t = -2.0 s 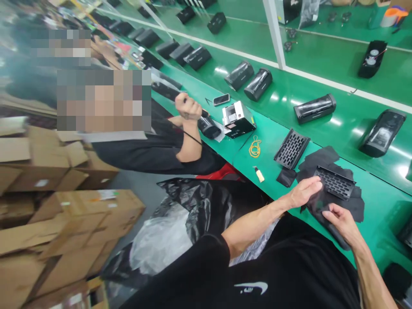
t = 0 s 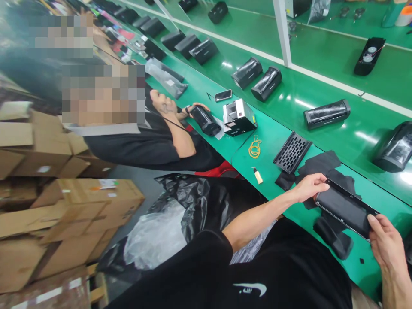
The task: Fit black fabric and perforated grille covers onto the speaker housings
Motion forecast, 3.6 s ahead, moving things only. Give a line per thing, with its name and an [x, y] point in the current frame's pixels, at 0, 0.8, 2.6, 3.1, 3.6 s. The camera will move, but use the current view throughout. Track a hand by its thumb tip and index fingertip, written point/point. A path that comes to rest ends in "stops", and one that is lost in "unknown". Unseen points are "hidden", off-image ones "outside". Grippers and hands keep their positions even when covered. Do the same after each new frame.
black fabric sheet: [344, 208] [350, 215] [355, 216] [344, 216] [333, 183]
black perforated grille cover: [346, 207] [355, 216] [361, 212] [351, 207] [348, 158]
black speaker housing: [394, 148] [394, 148] [394, 148] [394, 148] [404, 140]
left hand: [333, 188]/[326, 185] [334, 191]/[330, 189] [330, 202]/[332, 188] unknown
right hand: [366, 214]/[374, 219] [375, 221]/[380, 225] [387, 226]/[385, 224] [377, 206]/[370, 205] [397, 152]/outside

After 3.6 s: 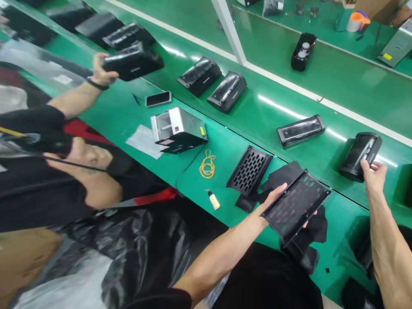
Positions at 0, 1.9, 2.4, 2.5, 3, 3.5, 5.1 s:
black perforated grille cover: [297, 207] hidden hidden hidden hidden hidden [315, 265]
black speaker housing: [359, 156] [352, 267] outside hidden [374, 300] outside [311, 272]
left hand: [288, 183]/[312, 203] [344, 222]/[356, 175] [325, 255]/[372, 146] [320, 264]/[380, 167] [318, 229]/[325, 180] [292, 239]/[305, 184] [299, 227]/[300, 205]

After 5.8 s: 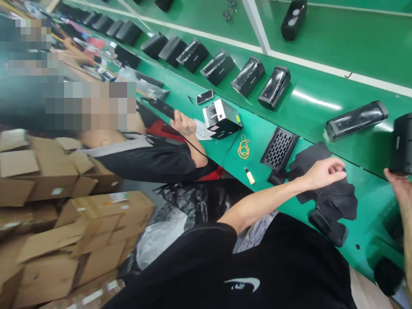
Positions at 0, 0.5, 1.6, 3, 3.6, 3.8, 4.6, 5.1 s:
black perforated grille cover: [403, 142] outside outside outside hidden hidden hidden hidden
black speaker housing: [402, 146] outside outside outside hidden hidden hidden hidden
black perforated grille cover: hidden hidden [371, 219] [332, 183] [332, 183] [332, 183] [335, 196] [336, 217]
black fabric sheet: hidden hidden hidden [340, 212] [336, 205] [335, 192] [335, 195] [338, 211]
left hand: [343, 176]/[342, 167] [322, 205]/[321, 206] [316, 170]/[322, 181] [341, 220]/[347, 210] [324, 197]/[316, 198] [322, 184]/[318, 184] [323, 174]/[318, 174] [321, 190]/[316, 186]
right hand: outside/[403, 166] [351, 202]/[351, 210] [379, 238]/[385, 227] [347, 224]/[350, 225] [357, 214]/[359, 212] [354, 200]/[358, 201] [358, 194]/[360, 195] [361, 220]/[368, 220]

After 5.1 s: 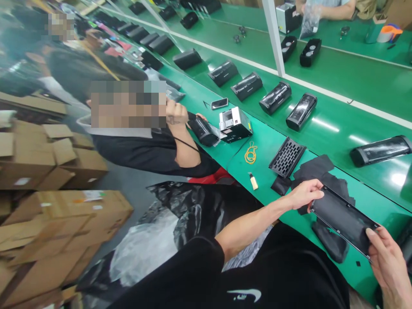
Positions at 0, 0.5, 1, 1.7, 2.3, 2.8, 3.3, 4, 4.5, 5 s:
black perforated grille cover: [344, 219] [345, 221] [345, 220] [344, 217] [345, 218] [346, 218] [349, 219] [347, 219] [345, 217] [344, 210]
left hand: [327, 196]/[322, 193] [328, 195]/[323, 193] [327, 196]/[324, 193] [325, 198]/[324, 191] [325, 200]/[325, 192] [324, 203]/[326, 191] [323, 206]/[328, 190] [330, 193]/[325, 191] [330, 192]/[324, 191] [330, 187]/[324, 188]
right hand: [365, 228]/[371, 231] [368, 232]/[370, 231] [366, 232]/[369, 232] [365, 229]/[367, 227] [369, 228]/[369, 229] [369, 230]/[370, 229] [368, 233]/[374, 232] [363, 235]/[368, 227] [368, 230]/[366, 225] [367, 223]/[366, 219]

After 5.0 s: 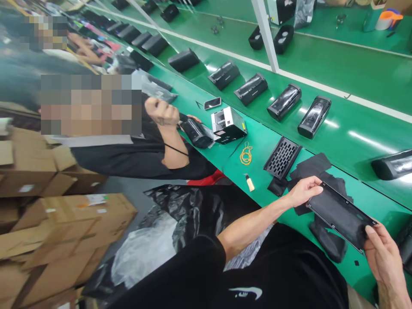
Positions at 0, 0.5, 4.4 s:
black speaker housing: [393, 165] [393, 165] [397, 178]
left hand: [327, 190]/[321, 189] [327, 187]/[322, 187] [362, 187]/[384, 158]

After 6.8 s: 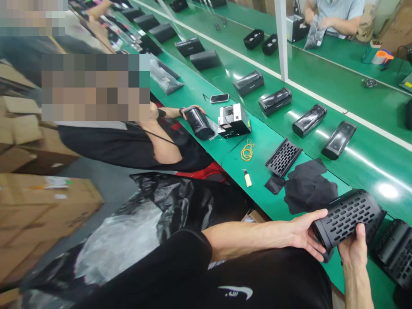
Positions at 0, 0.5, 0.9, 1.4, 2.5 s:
black perforated grille cover: [348, 217] [337, 229] [328, 239] [316, 251] [314, 269]
black speaker housing: [348, 221] [324, 222] [326, 231] [323, 239] [321, 250]
left hand: [327, 213]/[326, 232] [323, 228]/[332, 199] [311, 223]/[317, 197] [312, 219]/[312, 204] [304, 249]/[310, 214]
right hand: [357, 224]/[349, 211] [319, 239]/[330, 208] [333, 255]/[348, 229] [339, 254]/[343, 243] [331, 272]/[342, 257]

